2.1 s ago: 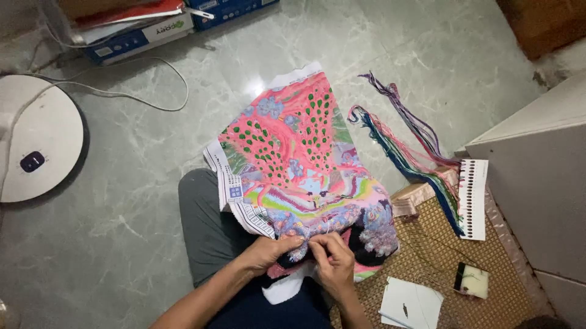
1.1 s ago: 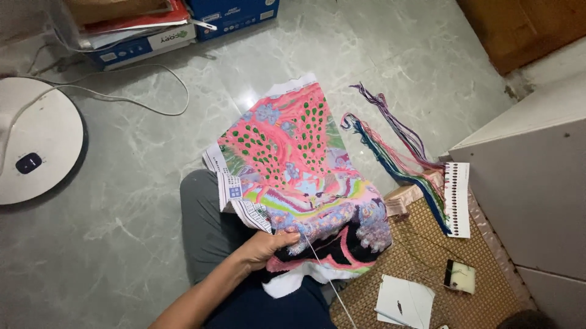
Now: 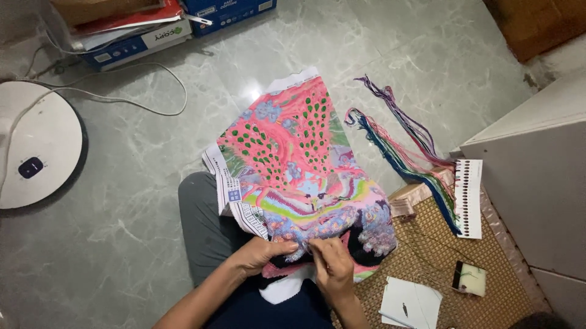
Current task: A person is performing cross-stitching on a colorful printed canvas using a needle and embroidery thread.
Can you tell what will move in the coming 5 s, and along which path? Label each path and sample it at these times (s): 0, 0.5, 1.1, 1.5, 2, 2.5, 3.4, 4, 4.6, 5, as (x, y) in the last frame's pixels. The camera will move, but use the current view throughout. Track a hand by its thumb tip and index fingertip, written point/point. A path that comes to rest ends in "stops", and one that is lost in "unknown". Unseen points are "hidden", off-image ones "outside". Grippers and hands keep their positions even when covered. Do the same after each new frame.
needle with pale embroidery thread: (309, 241) (306, 242) (306, 242) (305, 242) (306, 244) (304, 246) (290, 233) (420, 208) (305, 240) (309, 241)
left hand: (293, 249)/(299, 235) (292, 250)/(297, 236) (294, 251)/(292, 248) (294, 246)/(296, 242) (295, 247)/(298, 246) (296, 248)/(299, 243) (295, 252)/(299, 244) (292, 248)/(300, 233) (289, 246)/(296, 230) (290, 248)/(296, 233)
right hand: (312, 250)/(310, 240) (313, 254)/(309, 240) (313, 255)/(308, 240) (310, 250)/(308, 243) (310, 251)/(307, 246) (310, 249)/(309, 246) (288, 240)/(290, 235) (560, 231)/(551, 226) (311, 252)/(307, 242) (307, 255)/(305, 242)

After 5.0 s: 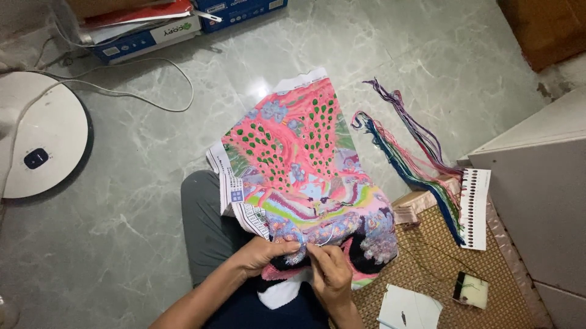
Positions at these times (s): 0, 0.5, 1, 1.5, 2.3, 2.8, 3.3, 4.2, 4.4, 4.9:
needle with pale embroidery thread: (313, 244) (311, 244) (384, 274) (300, 234) (307, 237) stops
left hand: (294, 250)/(300, 235) (295, 251)/(300, 239) (295, 241)/(294, 229) (291, 241)/(296, 239) (291, 243)/(297, 238) (292, 244)/(297, 238) (292, 245)/(294, 238) (294, 245)/(291, 246) (294, 246)/(296, 242) (296, 246)/(301, 240)
right hand: (311, 257)/(309, 244) (312, 255)/(309, 246) (476, 309)/(496, 291) (302, 244)/(300, 234) (310, 251)/(307, 241) stops

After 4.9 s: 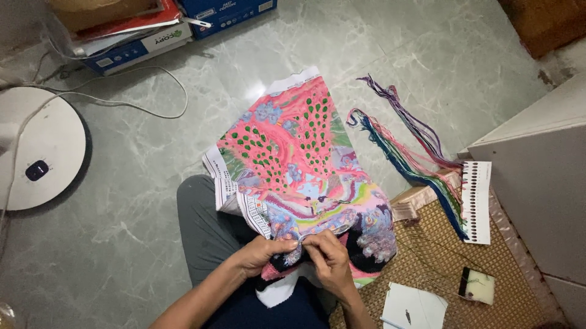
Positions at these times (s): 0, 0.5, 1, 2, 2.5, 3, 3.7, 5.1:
needle with pale embroidery thread: (303, 240) (307, 241) (313, 241) (293, 262) (313, 276) (324, 285) (308, 247) (323, 226)
left hand: (293, 247)/(298, 241) (295, 247)/(302, 241) (294, 246)/(300, 243) (300, 260)/(300, 259) (289, 255)/(299, 241) (287, 254)/(297, 242) (296, 246)/(302, 246) (297, 228)/(301, 223)
right hand: (308, 249)/(303, 244) (314, 252)/(308, 243) (317, 250)/(318, 239) (295, 270)/(293, 268) unknown

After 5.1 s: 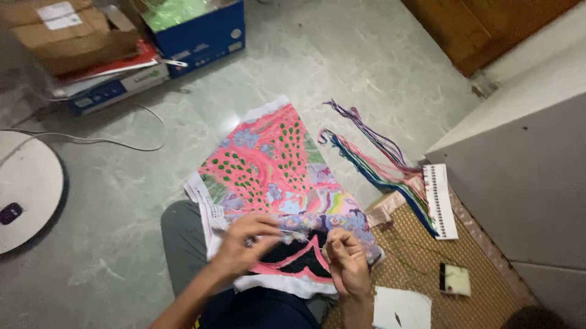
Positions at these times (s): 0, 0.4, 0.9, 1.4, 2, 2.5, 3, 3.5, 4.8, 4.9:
needle with pale embroidery thread: (298, 237) (296, 231) (274, 219) (263, 214) (250, 213) (254, 215) (259, 217) (257, 220) (246, 212) (246, 216)
left hand: (273, 240)/(277, 235) (288, 244)/(291, 237) (264, 226)/(266, 221) (255, 225)/(260, 219) (242, 225)/(250, 217) (246, 228)/(251, 220) (248, 228)/(249, 224) (252, 231)/(251, 232) (238, 238)/(242, 216) (236, 235)/(236, 227)
right hand: (336, 242)/(334, 242) (301, 234)/(299, 233) (280, 222)/(280, 221) (269, 215)/(266, 214) (257, 215)/(254, 212) (260, 218)/(257, 217) (266, 219)/(265, 218) (263, 222)/(263, 222) (250, 221)/(250, 219) (251, 220)/(250, 220)

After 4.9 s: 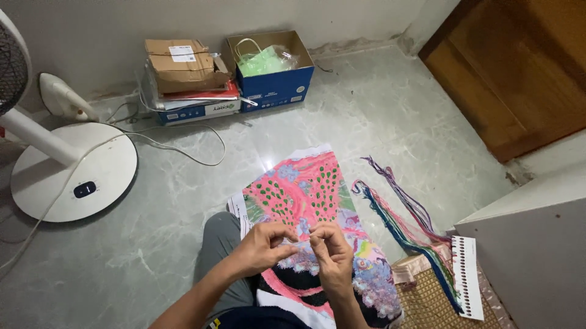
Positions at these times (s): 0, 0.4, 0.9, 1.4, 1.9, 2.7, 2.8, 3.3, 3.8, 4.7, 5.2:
needle with pale embroidery thread: (306, 236) (300, 243) (290, 225) (310, 230) (308, 243) (284, 280) (280, 284) (286, 284) (285, 276) (290, 281) (297, 282)
left hand: (293, 251)/(294, 244) (287, 256)/(288, 261) (272, 235)/(292, 211) (305, 259)/(303, 200) (301, 245)/(312, 210) (252, 264)/(248, 241) (248, 276)/(245, 247) (284, 269)/(282, 261) (280, 256)/(275, 258) (281, 261)/(277, 265) (274, 269)/(274, 267)
right hand: (312, 239)/(311, 239) (310, 244)/(308, 241) (304, 234)/(299, 238) (315, 239)/(310, 244) (317, 247)/(313, 247) (312, 286)/(310, 283) (308, 288)/(306, 285) (300, 292)/(299, 288) (296, 290)/(295, 288) (302, 295)/(304, 288) outside

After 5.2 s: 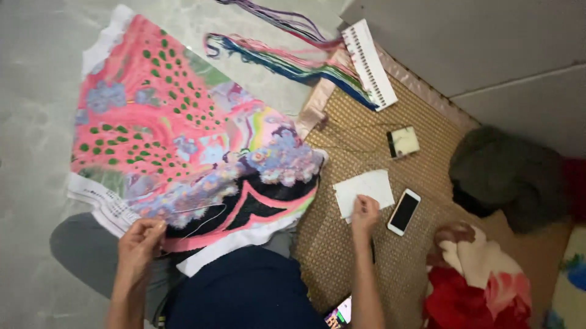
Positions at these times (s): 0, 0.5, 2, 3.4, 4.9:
needle with pale embroidery thread: (197, 216) (192, 218) (171, 221) (176, 236) (164, 228)
small black thread snips: (373, 251) (373, 251) (168, 227) (156, 238) (358, 214)
left hand: (160, 228)/(159, 226) (160, 240)/(160, 238) (168, 226)/(168, 225) (171, 247)/(178, 239) (139, 246)/(145, 242)
right hand: (355, 202)/(357, 197) (357, 195)/(360, 191) (185, 223)/(181, 222) (172, 228)/(159, 221) (343, 206)/(349, 203)

